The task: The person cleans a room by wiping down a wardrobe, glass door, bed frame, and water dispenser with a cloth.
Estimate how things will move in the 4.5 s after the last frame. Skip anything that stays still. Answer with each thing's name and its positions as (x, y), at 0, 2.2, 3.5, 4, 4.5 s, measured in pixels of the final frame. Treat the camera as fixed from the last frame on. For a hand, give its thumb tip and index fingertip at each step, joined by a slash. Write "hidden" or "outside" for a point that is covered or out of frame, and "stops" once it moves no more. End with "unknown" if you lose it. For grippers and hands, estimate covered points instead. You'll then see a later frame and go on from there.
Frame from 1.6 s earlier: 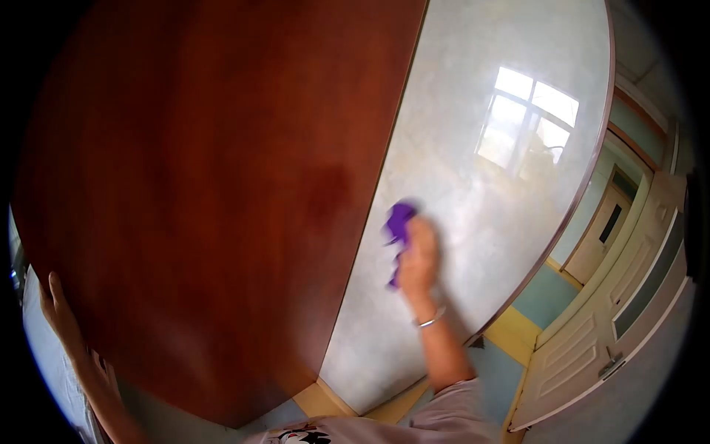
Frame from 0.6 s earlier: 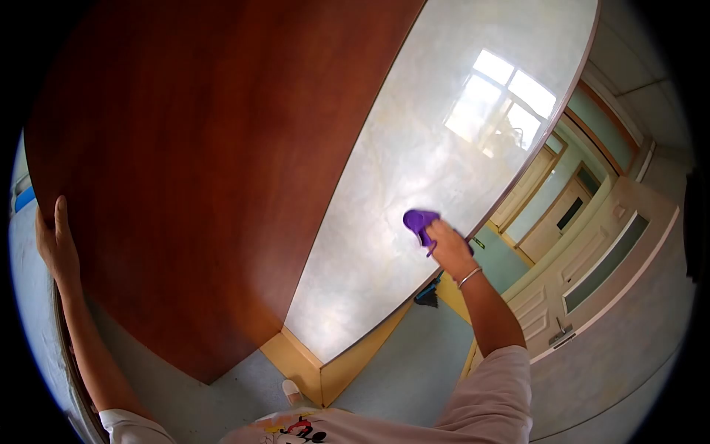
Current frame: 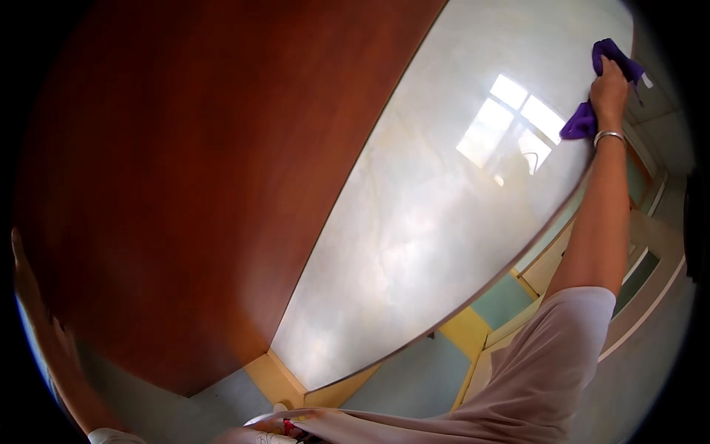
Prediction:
purple cleaning cloth: (605, 80) hidden hidden (325, 359) (346, 386)

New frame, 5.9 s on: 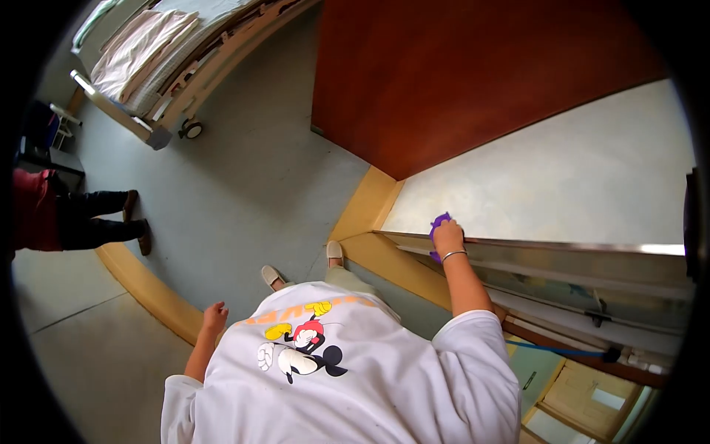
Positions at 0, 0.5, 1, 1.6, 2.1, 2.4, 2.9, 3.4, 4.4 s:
purple cleaning cloth: (439, 230) (458, 188) (437, 213) (464, 211) hidden hidden hidden (554, 256) (540, 250)
left hand: (226, 309)/(222, 303) (255, 311)/(249, 303) (267, 341)/(260, 336) (226, 289)/(225, 283) (224, 265)/(224, 257) (235, 266)/(236, 260) (241, 285)/(241, 281) (630, 233)/(633, 177) unknown
right hand: (441, 232)/(442, 233) (463, 166)/(465, 168) (420, 213)/(421, 214) (462, 202)/(463, 202) unknown

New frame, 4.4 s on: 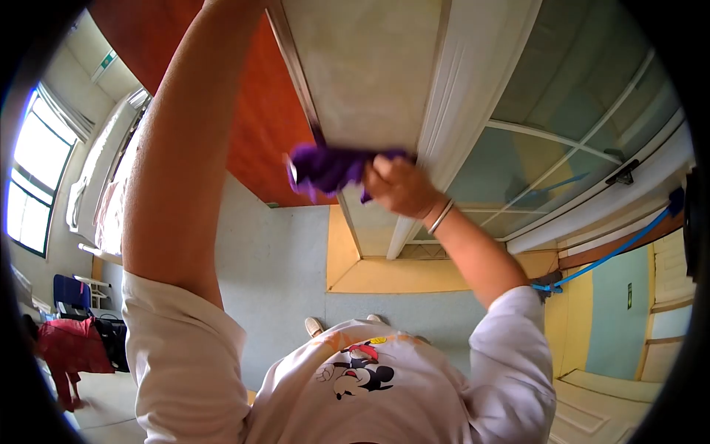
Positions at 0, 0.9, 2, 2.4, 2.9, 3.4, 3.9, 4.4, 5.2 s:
purple cleaning cloth: (338, 170) (468, 135) (487, 108) (544, 82) (643, 117) hidden hidden hidden hidden
right hand: (373, 182)/(367, 170) (465, 144)/(465, 119) (481, 122)/(479, 97) (544, 84)/(548, 61) (645, 111)/(656, 109) unknown

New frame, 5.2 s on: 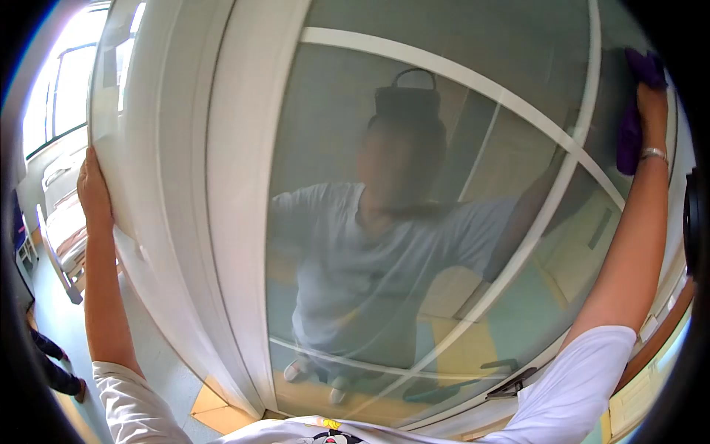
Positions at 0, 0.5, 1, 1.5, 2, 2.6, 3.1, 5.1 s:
purple cleaning cloth: (637, 102) (606, 64) (550, 17) (661, 164) outside (329, 371) (526, 255) hidden

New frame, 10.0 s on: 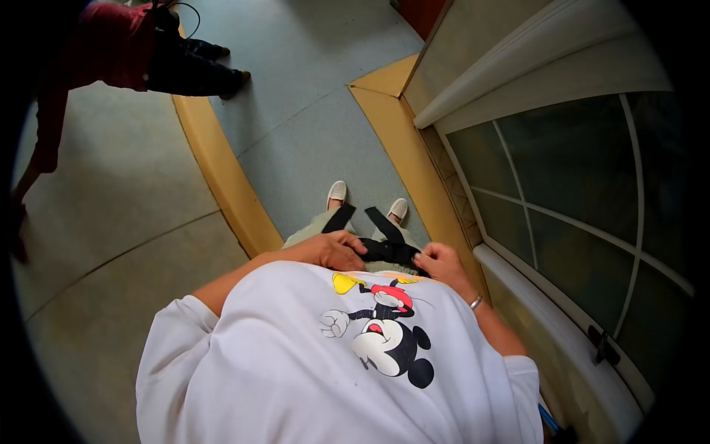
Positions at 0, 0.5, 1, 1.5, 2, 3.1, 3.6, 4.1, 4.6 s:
purple cleaning cloth: hidden hidden (470, 259) (436, 222) (369, 212) hidden hidden hidden (381, 86)
left hand: (348, 289)/(363, 276) (347, 260)/(363, 241) (349, 283)/(369, 270) (339, 258)/(344, 251) (278, 216)/(282, 205) (259, 183)/(276, 165) (239, 164)/(254, 159) (270, 121)/(278, 107) (298, 120)/(290, 100)
right hand: (415, 255)/(420, 264) (391, 259)/(393, 251) (401, 254)/(400, 239) (377, 227)/(382, 227) (306, 211)/(309, 204) (288, 183)/(285, 172) (323, 130)/(323, 129) (314, 124)/(316, 116) (332, 126)/(328, 114)

